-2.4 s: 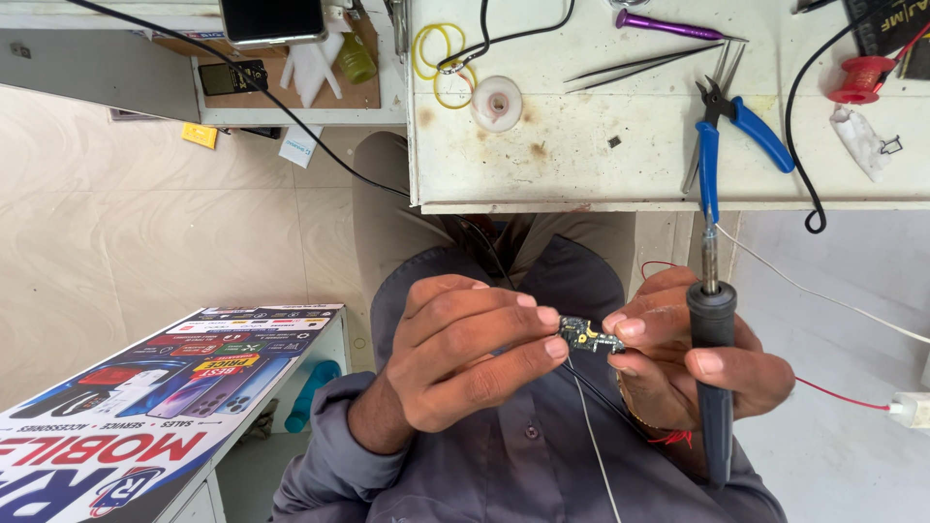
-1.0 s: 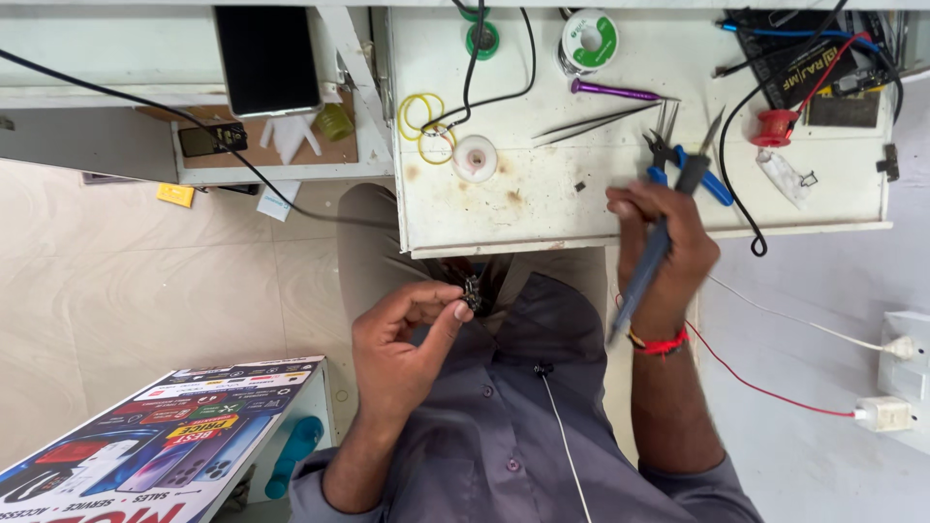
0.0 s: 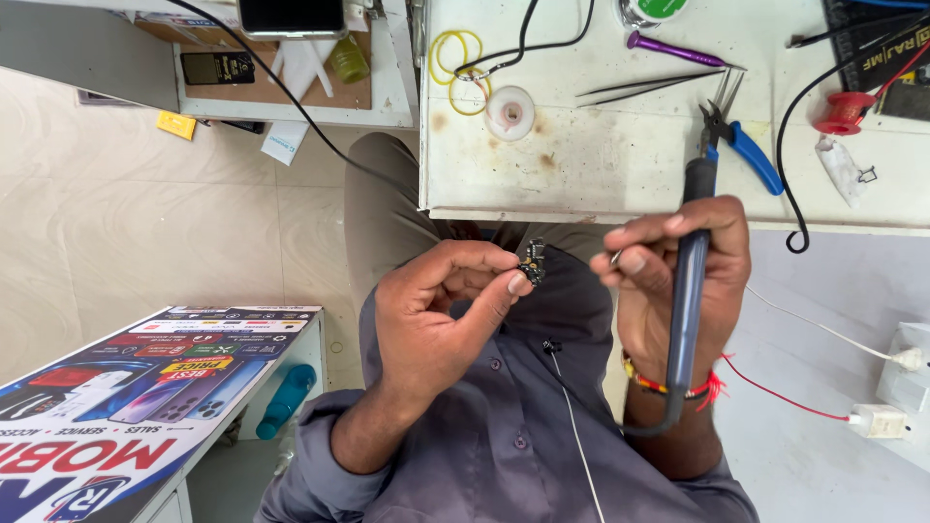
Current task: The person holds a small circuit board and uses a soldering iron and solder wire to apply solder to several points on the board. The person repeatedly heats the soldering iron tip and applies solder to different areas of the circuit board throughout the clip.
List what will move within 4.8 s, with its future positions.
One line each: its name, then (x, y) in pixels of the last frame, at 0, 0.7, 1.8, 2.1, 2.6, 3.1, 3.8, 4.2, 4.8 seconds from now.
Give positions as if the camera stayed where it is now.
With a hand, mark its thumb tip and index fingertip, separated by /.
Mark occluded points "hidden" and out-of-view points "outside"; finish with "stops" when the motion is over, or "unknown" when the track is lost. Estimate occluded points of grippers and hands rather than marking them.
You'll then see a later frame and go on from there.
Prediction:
small black circuit board: (533, 261) (543, 273) (543, 264) (546, 258) (547, 252) (543, 250) (543, 243) stops
blue-grey soldering iron: (693, 254) (682, 281) (667, 269) (641, 263) (637, 265) (636, 265) (632, 262) (630, 262) (634, 255)
tiny metal connector: (615, 260) (586, 284) (583, 265) (565, 254) (555, 247) (552, 245) hidden hidden hidden
left hand: (513, 277)/(507, 258) (525, 292)/(517, 273) (527, 282)/(519, 265) (530, 278)/(520, 260) (531, 276)/(522, 256) (525, 270)/(515, 254) (532, 265)/(520, 235) stops
right hand: (633, 245)/(672, 227) (607, 277)/(666, 254) (600, 258)/(648, 240) (583, 252)/(625, 225) (571, 243)/(618, 220) (572, 244)/(622, 223) (562, 237)/(619, 220) (559, 233)/(620, 219) (559, 229)/(619, 218)

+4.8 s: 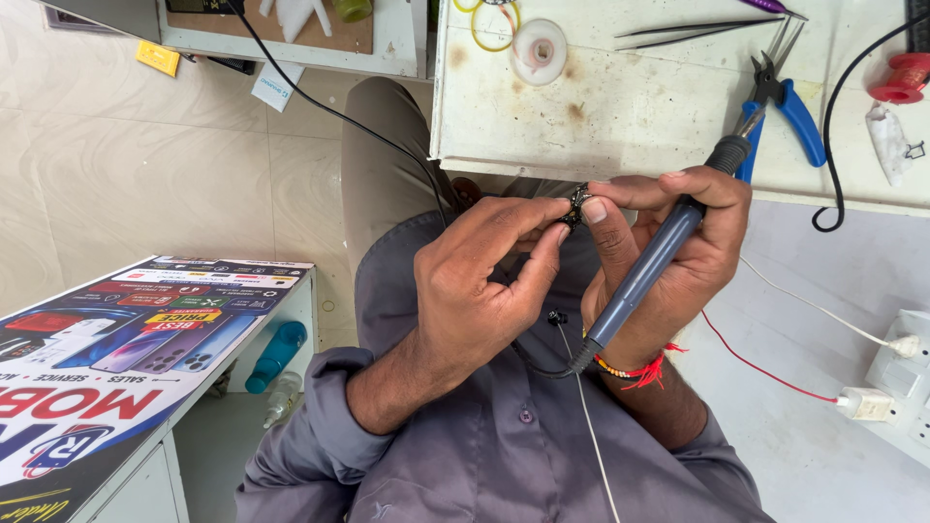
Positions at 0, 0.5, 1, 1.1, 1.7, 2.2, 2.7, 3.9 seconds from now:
small black circuit board: (577, 205) (584, 216) (595, 234) (594, 235) (590, 209) (605, 172) (592, 152) (578, 118)
blue-grey soldering iron: (677, 228) (687, 232) (694, 242) (696, 242) (695, 217) (715, 200) (769, 203) (809, 245)
left hand: (561, 229)/(558, 200) (562, 232)/(563, 211) (560, 254)/(570, 231) (559, 254)/(570, 231) (571, 198)/(580, 188) (623, 190)/(609, 153) (599, 165)/(609, 111) (596, 101)/(603, 77)
right hand: (594, 196)/(665, 187) (596, 201)/(673, 194) (609, 226)/(687, 201) (608, 230)/(688, 204) (607, 204)/(679, 179) (633, 178)/(698, 168) (679, 176)/(744, 173) (733, 215)/(782, 214)

